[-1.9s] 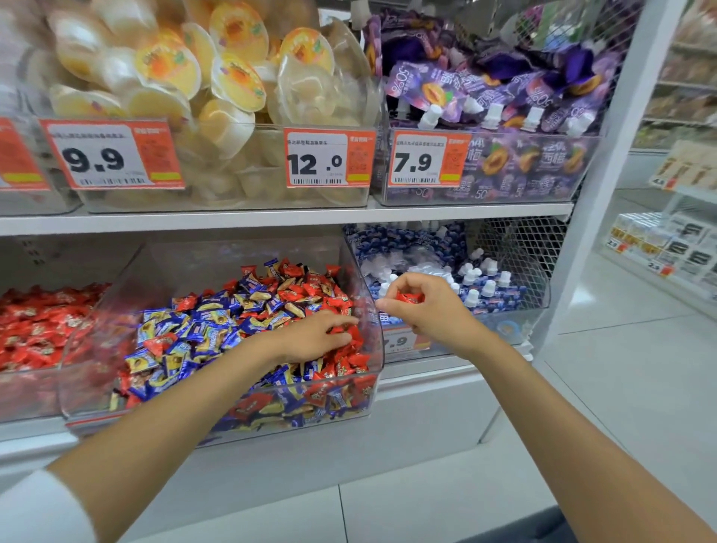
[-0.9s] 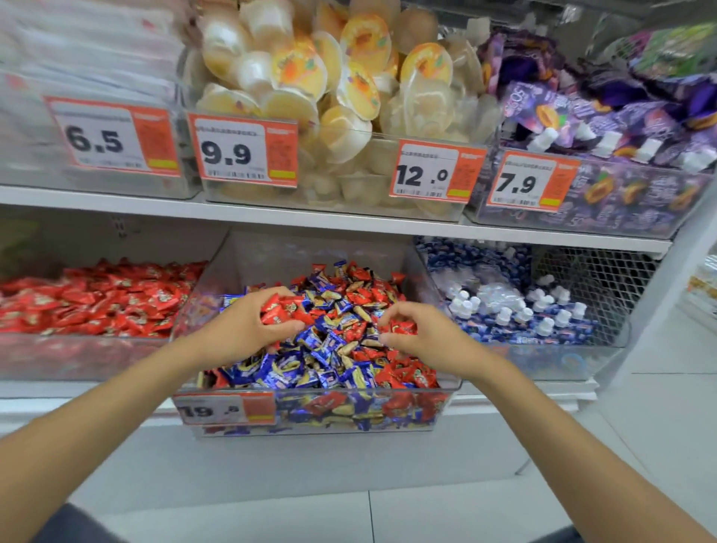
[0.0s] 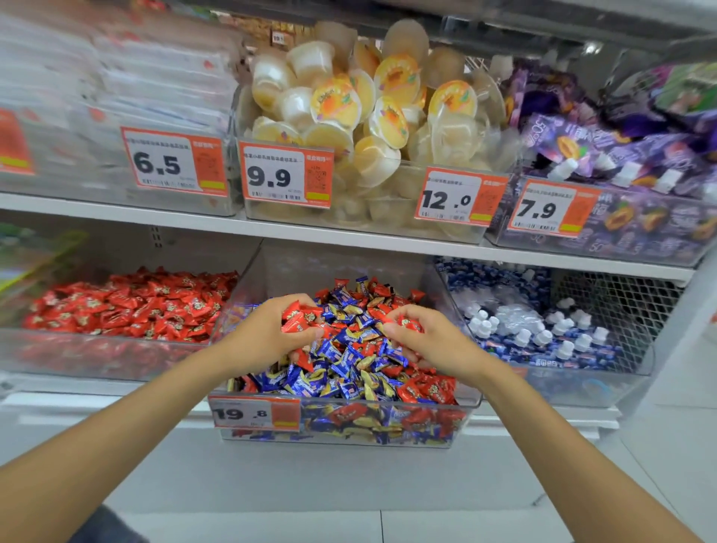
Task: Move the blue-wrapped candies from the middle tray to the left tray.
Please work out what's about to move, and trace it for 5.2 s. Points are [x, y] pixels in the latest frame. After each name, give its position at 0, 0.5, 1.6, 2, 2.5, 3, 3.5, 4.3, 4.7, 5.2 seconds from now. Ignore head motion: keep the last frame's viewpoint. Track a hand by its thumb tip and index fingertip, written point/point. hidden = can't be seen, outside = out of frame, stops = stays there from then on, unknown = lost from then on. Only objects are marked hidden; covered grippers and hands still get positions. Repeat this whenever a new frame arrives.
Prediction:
bunch of red-wrapped candies: [406, 325] [203, 272] hidden hidden hidden hidden hidden hidden hidden hidden
bunch of red-wrapped candies: [299, 318] [95, 267] hidden hidden hidden hidden hidden hidden hidden hidden
bunch of red-wrapped candies: hidden hidden hidden [304, 341] [334, 376] [323, 301] [336, 315] [337, 300] [334, 334] [353, 337]
bunch of red-wrapped candies: hidden hidden [410, 377] [405, 340] [417, 341] [402, 300] [383, 319] [383, 331] [397, 327] [417, 320]
left hand: [326, 331]/[320, 324] [125, 276]/[111, 275] [346, 388]/[355, 353] [320, 357]/[325, 344] [354, 397]/[357, 401] [343, 302]/[327, 307] [346, 321]/[353, 312] [354, 309]/[345, 311] [345, 345]/[351, 352] [367, 355]/[369, 342]
right hand: [383, 325]/[381, 327] [176, 285]/[181, 277] [395, 396]/[389, 375] [390, 352]/[390, 336] [395, 346]/[399, 351] [390, 295]/[390, 290] [372, 330]/[374, 318] [353, 349]/[380, 347] [381, 344]/[381, 333] [392, 326]/[398, 329]

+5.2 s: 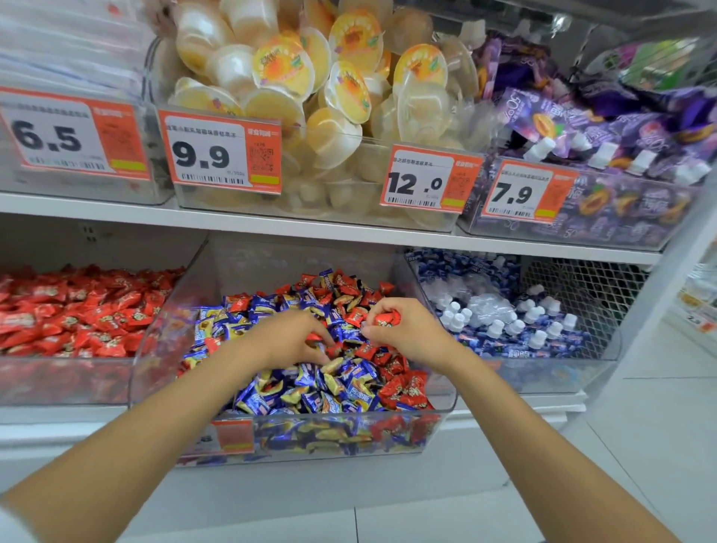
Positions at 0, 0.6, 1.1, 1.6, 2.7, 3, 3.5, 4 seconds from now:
bunch of red-wrapped candies: [317, 339] [284, 330] [273, 308] [262, 311] hidden hidden hidden hidden
bunch of red-wrapped candies: [387, 318] [353, 323] [343, 320] [333, 325] hidden hidden hidden hidden
left hand: [333, 358]/[336, 343] [303, 353]/[300, 334] [295, 325]/[280, 322] [281, 323]/[279, 305] [76, 298]/[71, 263] [263, 303]/[266, 271] [283, 336]/[275, 312] [301, 336]/[299, 302]
right hand: [359, 326]/[366, 330] [330, 331]/[346, 343] [329, 332]/[321, 324] [311, 338]/[322, 334] [136, 284]/[144, 267] [334, 315]/[330, 303] [299, 313]/[310, 293] [359, 319]/[347, 310]

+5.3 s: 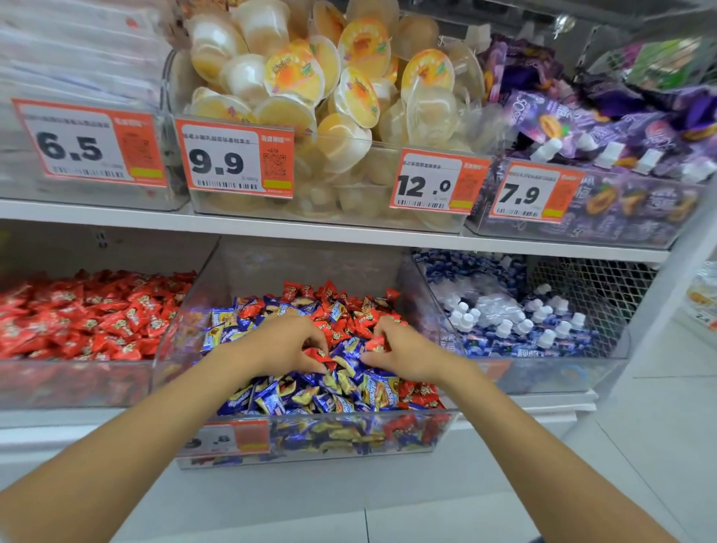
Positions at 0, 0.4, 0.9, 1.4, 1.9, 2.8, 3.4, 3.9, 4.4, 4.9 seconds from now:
bunch of red-wrapped candies: [315, 354] [318, 310] [303, 310] [304, 305] [312, 331] [296, 310] [304, 311] [307, 307] [298, 307] [309, 306]
bunch of red-wrapped candies: [376, 343] [376, 328] [375, 308] [370, 308] [383, 303] [349, 329] [354, 330] [362, 293] [374, 302] [368, 290]
left hand: [328, 370]/[329, 352] [316, 306]/[333, 297] [323, 319]/[303, 310] [320, 312]/[317, 308] [327, 347]/[326, 333] [318, 322]/[304, 320] [317, 313]/[323, 309] [316, 311]/[316, 294] [304, 313]/[310, 305] [329, 315]/[319, 317]
right hand: [360, 356]/[375, 345] [363, 331]/[355, 324] [369, 284]/[371, 307] [358, 314]/[356, 306] [362, 309]/[366, 310] [326, 355]/[348, 342] [337, 345]/[343, 336] [340, 303]/[353, 304] [364, 319]/[380, 313] [349, 304]/[360, 303]

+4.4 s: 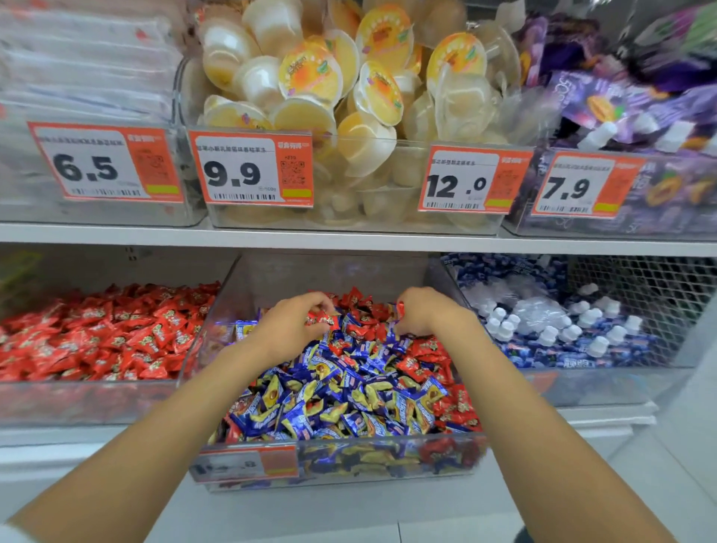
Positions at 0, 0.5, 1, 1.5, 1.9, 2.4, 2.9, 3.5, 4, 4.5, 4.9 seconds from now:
bunch of red-wrapped candies: [322, 318] [332, 316] [310, 308] [296, 315] [119, 302] hidden hidden hidden hidden hidden hidden
bunch of red-wrapped candies: [401, 309] [394, 297] [376, 317] [391, 314] [245, 309] hidden hidden hidden hidden hidden hidden
bunch of red-wrapped candies: hidden hidden hidden hidden hidden hidden hidden [326, 308] [295, 333] [286, 351] [285, 339]
bunch of red-wrapped candies: hidden hidden hidden hidden hidden hidden hidden [356, 314] [388, 321] [396, 367] [395, 331]
left hand: [328, 324]/[334, 315] [354, 325]/[344, 328] [329, 309]/[322, 296] [320, 327]/[307, 314] [151, 317]/[123, 320] [82, 309]/[74, 288] [330, 320]/[328, 294] [337, 319]/[328, 307] [313, 344]/[310, 328] [310, 367]/[303, 356] [310, 354]/[305, 334]
right hand: [391, 327]/[408, 321] [374, 313]/[386, 311] [363, 332]/[369, 332] [362, 325]/[369, 326] [211, 326]/[212, 317] [137, 320]/[138, 294] [385, 321]/[378, 313] [339, 327]/[348, 318] [371, 324]/[356, 322] [372, 395]/[396, 376] [365, 336]/[374, 349]

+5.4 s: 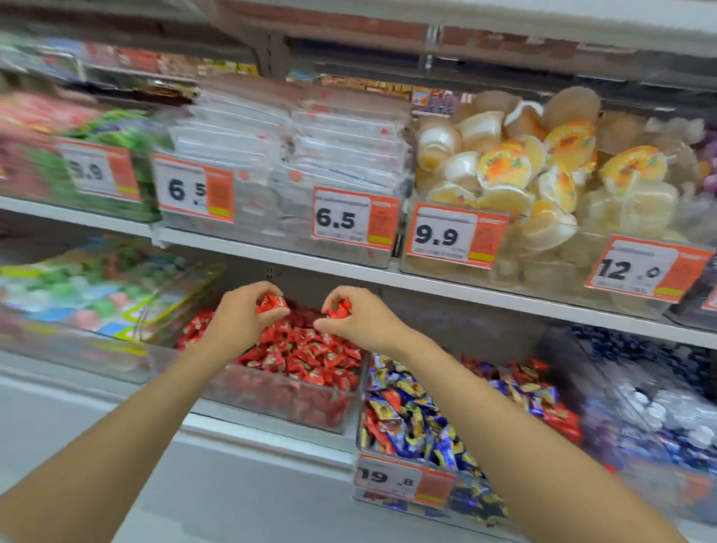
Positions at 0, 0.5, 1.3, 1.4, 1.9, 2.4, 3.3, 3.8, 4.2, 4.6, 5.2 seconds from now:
bunch of red-wrapped candies: hidden hidden [546, 414] [533, 406] [572, 433] [488, 381] [437, 363] [450, 369] [444, 368] [436, 368] [478, 396]
bunch of red-wrapped candies: hidden hidden hidden hidden hidden hidden [465, 384] [521, 370] [542, 375] [485, 400] [562, 379]
left hand: [291, 312]/[281, 299] [368, 338]/[371, 312] [560, 442]/[556, 400] [542, 421]/[541, 392] [602, 467]/[589, 440] [501, 400]/[491, 386] [449, 374]/[464, 358] [475, 381]/[453, 388] [464, 375]/[478, 357] [454, 372]/[459, 376] [492, 412]/[502, 400]
right hand: [312, 324]/[322, 313] [543, 392]/[540, 378] [631, 467]/[635, 414] [632, 468]/[637, 415] [629, 471]/[643, 415] [627, 471]/[645, 415] [450, 387]/[445, 382] [511, 372]/[498, 349] [505, 366]/[531, 380] [476, 399]/[483, 406] [532, 375]/[548, 397]

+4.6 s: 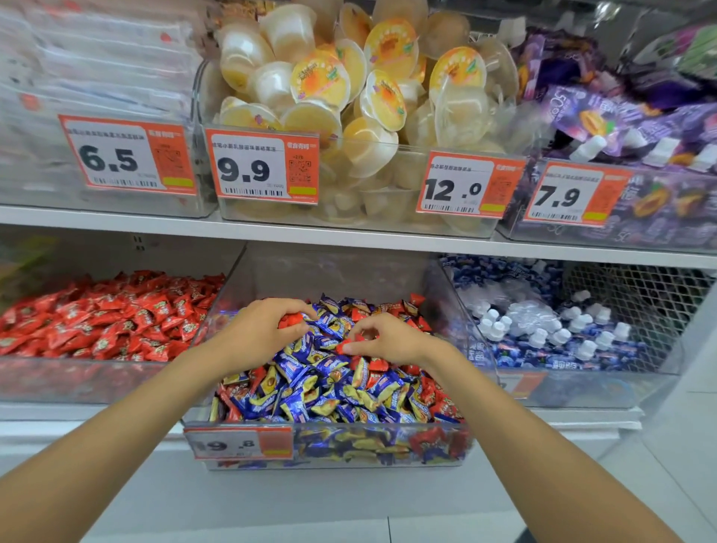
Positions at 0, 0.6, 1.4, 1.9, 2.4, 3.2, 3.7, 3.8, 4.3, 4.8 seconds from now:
bunch of red-wrapped candies: [291, 321] [346, 341] [99, 287] hidden hidden hidden hidden hidden hidden hidden
bunch of red-wrapped candies: [352, 344] [414, 311] [202, 298] hidden hidden hidden hidden hidden hidden hidden
blue-wrapped candy: hidden hidden hidden hidden hidden [282, 340] [289, 315] [298, 318] hidden hidden
left hand: [311, 322]/[316, 325] [358, 354]/[371, 340] [133, 293]/[115, 296] [110, 301]/[108, 273] [77, 325]/[78, 302] [293, 363]/[306, 327] [306, 330]/[312, 305] [303, 337]/[317, 314] [312, 328]/[308, 319] [321, 320]/[321, 305]
right hand: [341, 345]/[352, 349] [387, 312]/[402, 330] [157, 302]/[191, 315] [159, 299]/[141, 283] [174, 294]/[149, 274] [354, 378]/[347, 353] [378, 330]/[373, 320] [372, 327]/[370, 328] [363, 318]/[361, 319] [346, 335]/[350, 323]

